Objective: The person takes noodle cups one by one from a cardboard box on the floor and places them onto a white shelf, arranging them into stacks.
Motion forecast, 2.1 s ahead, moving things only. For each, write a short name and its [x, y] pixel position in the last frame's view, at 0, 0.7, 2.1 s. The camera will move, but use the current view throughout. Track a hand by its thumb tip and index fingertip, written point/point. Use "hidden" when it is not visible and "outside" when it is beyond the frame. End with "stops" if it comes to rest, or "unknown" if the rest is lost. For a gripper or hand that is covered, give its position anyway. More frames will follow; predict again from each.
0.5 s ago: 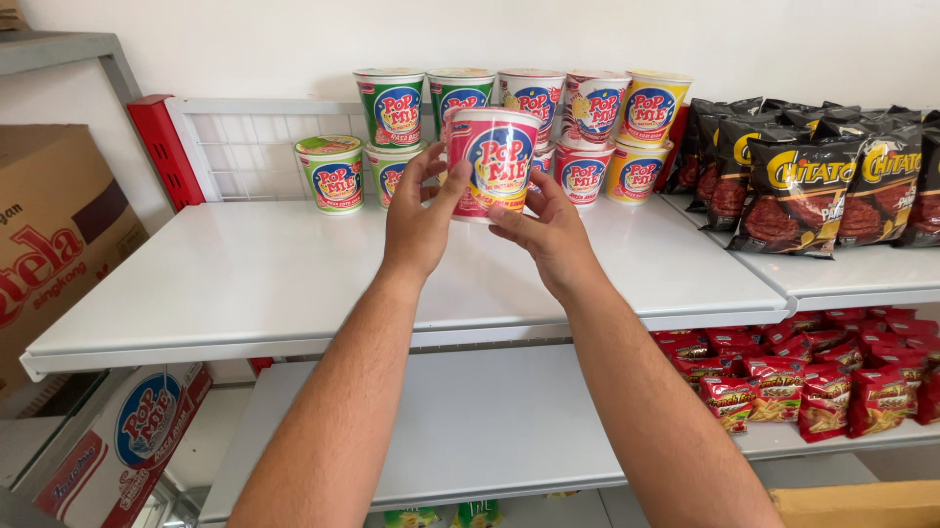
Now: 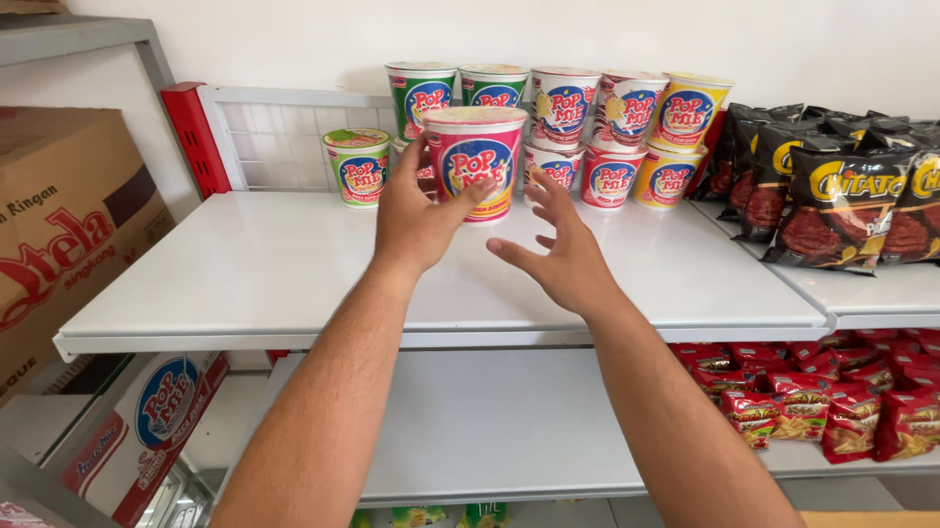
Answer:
pink Pop Mie noodle cup: [474, 164] [332, 98] hidden
left hand: [500, 182]/[433, 135] [356, 115]/[308, 83] [483, 349]/[491, 305]
right hand: [483, 247]/[536, 176] [498, 296]/[514, 258] [673, 331]/[672, 326]

